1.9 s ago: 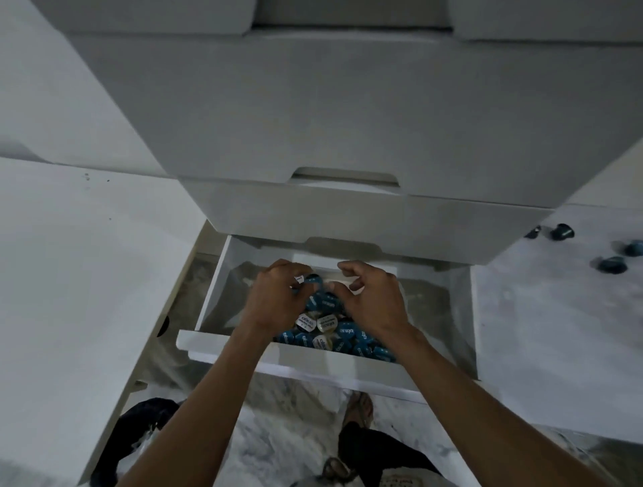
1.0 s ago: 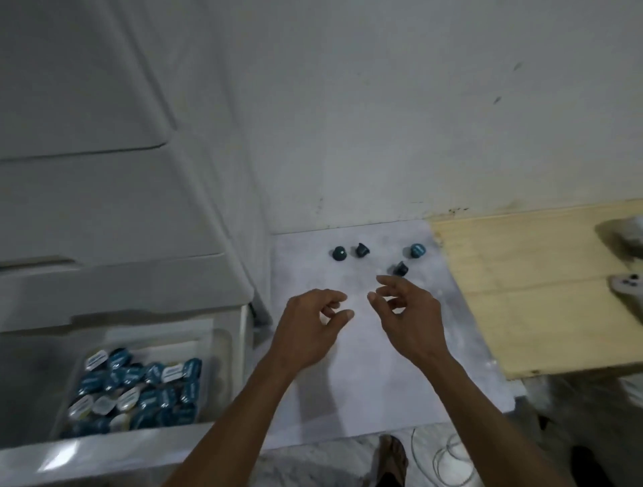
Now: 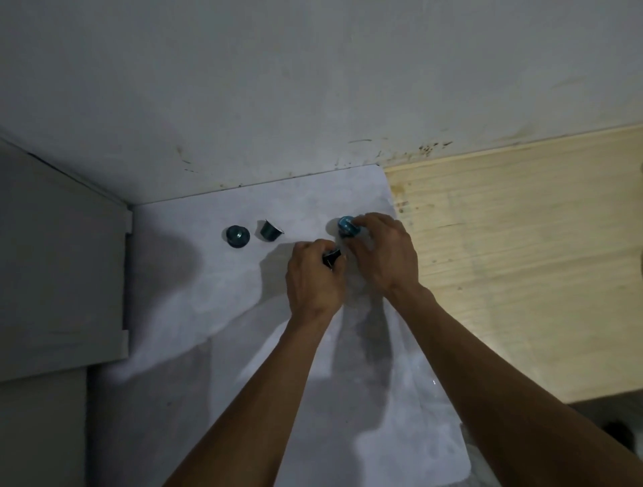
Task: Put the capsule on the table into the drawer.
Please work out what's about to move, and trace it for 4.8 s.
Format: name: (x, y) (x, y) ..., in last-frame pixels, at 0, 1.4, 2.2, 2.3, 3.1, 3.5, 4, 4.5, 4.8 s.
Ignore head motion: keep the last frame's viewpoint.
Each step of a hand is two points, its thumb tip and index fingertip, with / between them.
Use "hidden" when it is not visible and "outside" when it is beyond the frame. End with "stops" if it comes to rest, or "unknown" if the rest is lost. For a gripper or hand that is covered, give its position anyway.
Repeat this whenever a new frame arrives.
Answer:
blue-lidded coffee capsule: (332, 258) (11, 463) outside outside outside outside outside stops
blue-lidded coffee capsule: (348, 226) (78, 412) outside outside outside outside stops
left hand: (340, 255)/(336, 248) outside outside outside outside outside outside outside outside
right hand: (351, 236)/(355, 223) (54, 453)/(69, 417) outside outside outside outside outside outside outside

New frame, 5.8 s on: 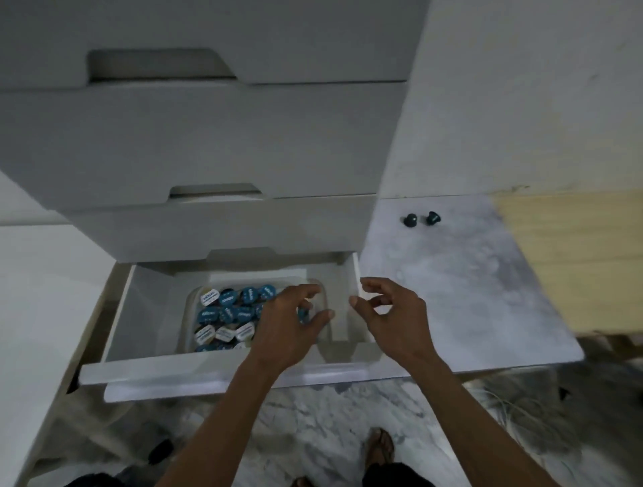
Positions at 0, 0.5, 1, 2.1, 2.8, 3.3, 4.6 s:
white-lidded coffee capsule: (410, 220) (410, 220) (410, 220) (413, 226) (423, 226) (410, 258) (283, 290)
white-lidded coffee capsule: (433, 218) (433, 218) (433, 218) (432, 221) (438, 223) (426, 244) (301, 283)
left hand: (331, 311)/(320, 289) (444, 256)/(433, 240) (422, 225)/(410, 207) (419, 231)/(415, 223) (428, 231)/(423, 223) (417, 264)/(413, 253) (280, 294)/(284, 283)
right hand: (353, 299)/(361, 283) (469, 241)/(471, 233) (436, 215)/(443, 211) (434, 226)/(433, 219) (440, 226)/(441, 223) (427, 254)/(429, 245) (301, 289)/(301, 282)

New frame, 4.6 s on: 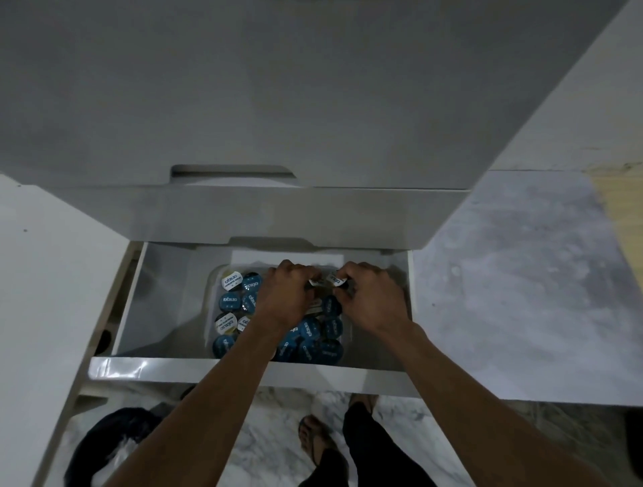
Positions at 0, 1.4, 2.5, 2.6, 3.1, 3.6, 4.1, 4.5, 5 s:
white-lidded coffee capsule: (339, 279) (330, 281) (326, 283) (327, 283) (313, 305) (313, 305) (313, 305) (313, 305) hidden
white plastic drawer: (269, 316) (269, 316) (269, 316) (269, 316) (269, 316) (269, 316) (286, 292) (293, 264) (294, 243)
left hand: (312, 288)/(317, 274) (302, 288)/(307, 294) (301, 286)/(298, 280) (294, 286)/(288, 278) (269, 294)/(258, 282) (231, 352)/(216, 316) (226, 390)/(200, 337) (238, 326)/(211, 281) (248, 270)/(214, 229)
right hand: (338, 288)/(339, 278) (334, 303)/(328, 287) (341, 289)/(332, 277) (341, 287)/(331, 271) (331, 297)/(325, 280) (305, 349)/(317, 311) (301, 385)/(330, 340) (305, 322)/(331, 281) (311, 261)/(336, 227)

